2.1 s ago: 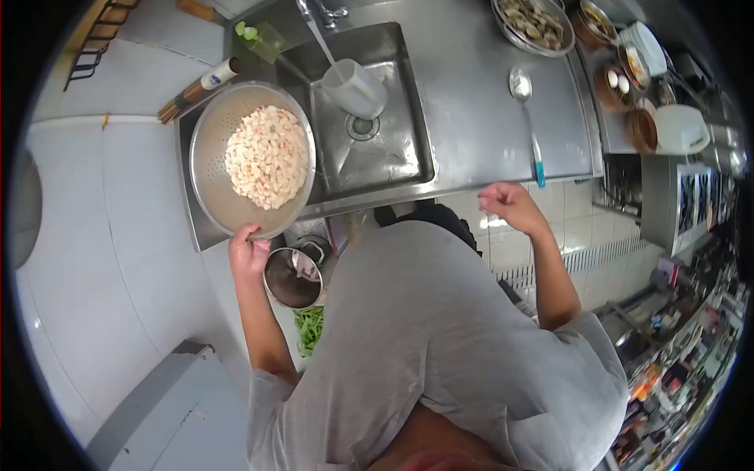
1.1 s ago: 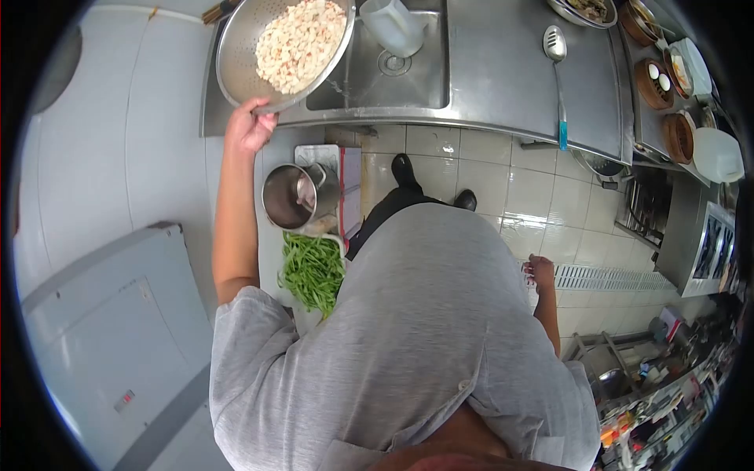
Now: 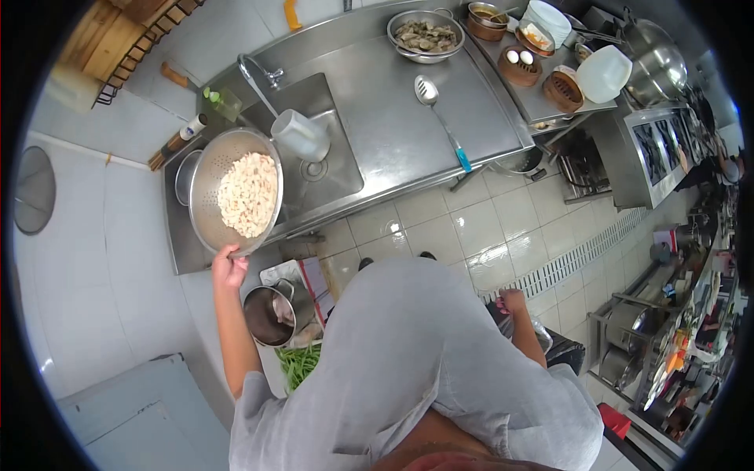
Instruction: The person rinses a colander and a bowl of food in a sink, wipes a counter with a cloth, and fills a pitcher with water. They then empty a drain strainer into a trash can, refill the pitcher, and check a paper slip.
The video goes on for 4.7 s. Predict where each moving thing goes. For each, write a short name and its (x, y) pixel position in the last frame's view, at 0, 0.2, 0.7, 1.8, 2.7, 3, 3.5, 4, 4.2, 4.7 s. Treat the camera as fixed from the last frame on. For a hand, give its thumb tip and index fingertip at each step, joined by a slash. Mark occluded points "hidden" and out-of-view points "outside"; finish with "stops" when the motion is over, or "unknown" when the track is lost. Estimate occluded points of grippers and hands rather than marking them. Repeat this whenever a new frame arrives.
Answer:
large steel colander of peeled shrimp: (236, 192) (257, 186) (278, 186) (254, 188) (245, 196) (238, 192) (232, 192) (228, 198) stops
two-handled steel colander of grey seafood: (425, 35) (425, 35) (425, 35) (425, 35) outside (440, 15) (367, 64) (358, 72) (364, 65) (364, 65)
steel mixing bowl: (424, 59) (424, 59) (424, 59) (424, 59) (424, 59) (424, 59) (424, 59) (424, 59) (424, 59) (436, 26)
left hand: (239, 231)/(240, 226) (254, 235)/(254, 232) (268, 232)/(270, 226) (256, 237)/(255, 232) (254, 244)/(252, 242) (248, 239)/(246, 237) (242, 238)/(240, 238) (240, 246)/(239, 245) stops
right hand: (500, 289)/(498, 294) (492, 297)/(493, 301) (486, 290)/(488, 297) (448, 56)/(454, 67) (473, 9)/(470, 13) (470, 29)/(468, 32) (397, 68)/(397, 71) (386, 70)/(391, 83) (427, 52)/(422, 69) (463, 43)/(470, 42)

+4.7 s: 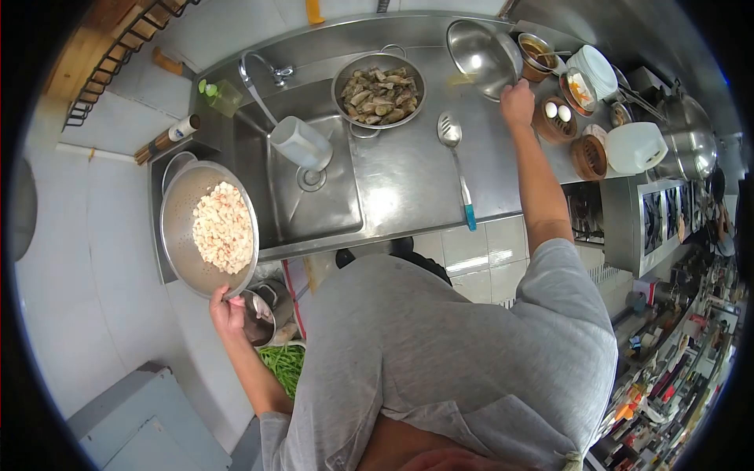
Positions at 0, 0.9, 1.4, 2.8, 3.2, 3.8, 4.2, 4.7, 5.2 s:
large steel colander of peeled shrimp: (210, 230) (209, 235) (210, 225) (214, 228) (355, 92) (498, 57) (491, 54) stops
steel mixing bowl: (484, 59) (312, 108) (288, 99) (476, 68) (473, 80) stops
left hand: (223, 283)/(222, 283) (225, 288)/(225, 283) (228, 281)/(226, 275) (225, 284)/(225, 273) (314, 158)/(316, 146) (477, 65)/(473, 80) (470, 97)/(468, 115) (265, 91)/(270, 95) (251, 251)/(245, 241)
right hand: (509, 88)/(517, 88) (351, 120)/(349, 123) (318, 107)/(316, 111) (483, 91)/(477, 94) (493, 136)/(487, 137) (546, 248)/(536, 247) (521, 235)/(512, 234) (464, 232)/(460, 229) (345, 211)/(354, 208)

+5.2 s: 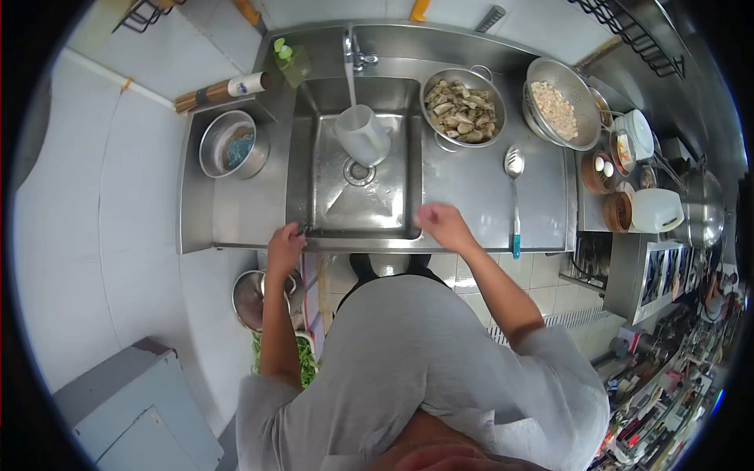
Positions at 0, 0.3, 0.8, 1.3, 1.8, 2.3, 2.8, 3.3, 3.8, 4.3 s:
slotted spoon with teal handle: (516, 200) (516, 200) (516, 200) (513, 197) (375, 125) (335, 80) (344, 90) (350, 99) (375, 130) (555, 327)
left hand: (302, 238)/(296, 226) (265, 299)/(263, 293) (263, 242)/(277, 229) (353, 227)/(358, 217) (346, 200)/(361, 203) (351, 82)/(364, 80) (352, 91)/(366, 97) (356, 94)/(366, 96) (362, 122)/(365, 131) (517, 269)/(522, 261)
right hand: (418, 221)/(424, 218) (361, 138)/(373, 132) (400, 190)/(404, 183) (510, 238)/(519, 237) (399, 159)/(404, 166) (353, 101)/(355, 105) (350, 111)/(351, 117) (355, 112)/(354, 117) (407, 182)/(408, 177) (535, 369)/(535, 371)

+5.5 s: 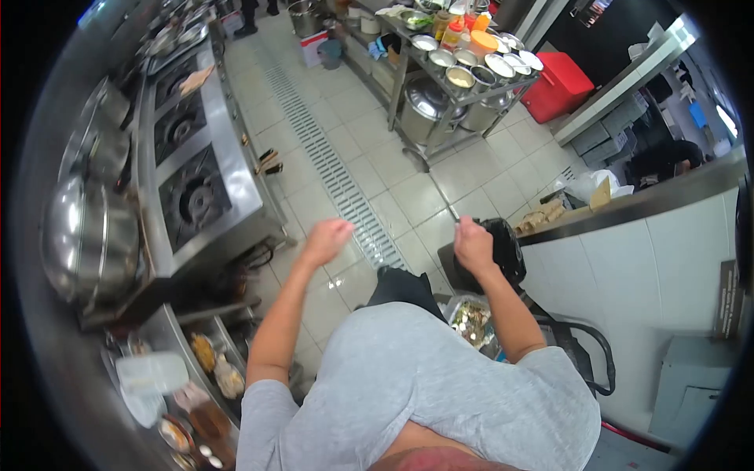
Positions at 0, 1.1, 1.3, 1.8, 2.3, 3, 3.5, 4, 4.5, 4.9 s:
slotted spoon with teal handle: (438, 188) (297, 3) outside outside outside hidden hidden hidden hidden hidden
left hand: (351, 229)/(345, 231) (298, 8)/(297, 11) outside outside outside outside outside outside outside outside
right hand: (458, 226)/(463, 229) (406, 116)/(411, 121) (389, 95)/(391, 100) (362, 49)/(363, 54) (343, 19)/(337, 23) outside outside outside outside outside

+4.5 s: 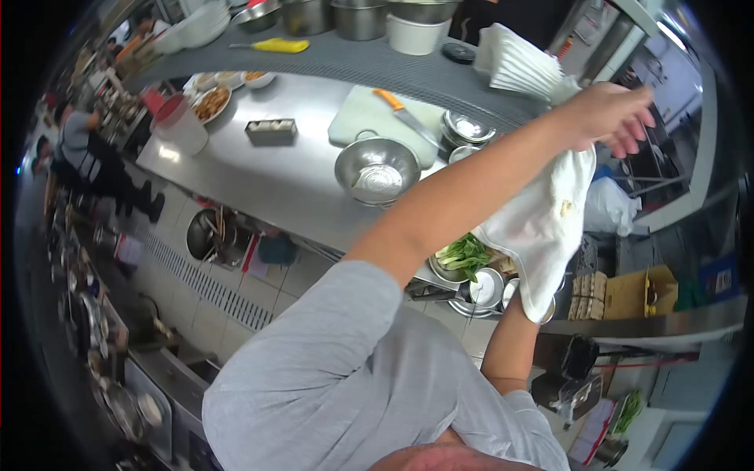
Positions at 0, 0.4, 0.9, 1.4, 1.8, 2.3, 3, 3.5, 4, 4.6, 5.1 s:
white towel: (545, 218) (568, 185) (564, 187) (523, 171) (571, 235) hidden hidden hidden hidden hidden hidden
left hand: (647, 91)/(645, 131) (569, 108)/(616, 152) (568, 141)/(588, 177) (523, 161)/(525, 159) (519, 290)/(521, 282) outside outside outside outside unknown
right hand: (570, 211)/(564, 191) (591, 184)/(577, 165) (535, 179)/(546, 160) (490, 263)/(509, 239) (496, 440)/(495, 438) outside unknown

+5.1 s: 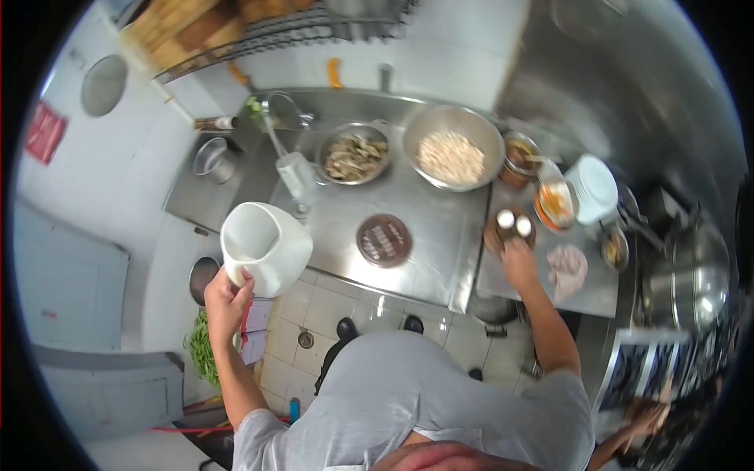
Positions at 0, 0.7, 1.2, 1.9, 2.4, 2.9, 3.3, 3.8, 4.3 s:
large white plastic pitcher: (266, 248) (180, 218) (176, 200) (207, 198) (171, 210) (164, 224) (167, 231) (170, 266) (175, 229)
bamboo steamer with two eggs: (510, 231) outside (368, 6) (367, 4) (367, 4) (367, 4) (367, 4) hidden hidden
round metal drain strainer: (301, 207) (301, 207) (301, 207) (301, 207) (301, 207) (301, 207) (301, 207) (301, 206) (282, 214)
left hand: (247, 283)/(243, 278) (167, 239)/(166, 235) (163, 216)/(162, 214) (191, 212)/(191, 210) (157, 224)/(157, 222) (152, 237)/(152, 235) (155, 244)/(155, 244) (160, 276)/(161, 277) (162, 245)/(161, 243)
right hand: (506, 252)/(508, 249) (209, 52)/(214, 28) (258, 19)/(259, 8) (280, 222)/(285, 212) (276, 195)/(284, 198) (301, 167)/(306, 161) (294, 203)/(305, 203) (299, 204)/(309, 206) (278, 212)/(285, 215)

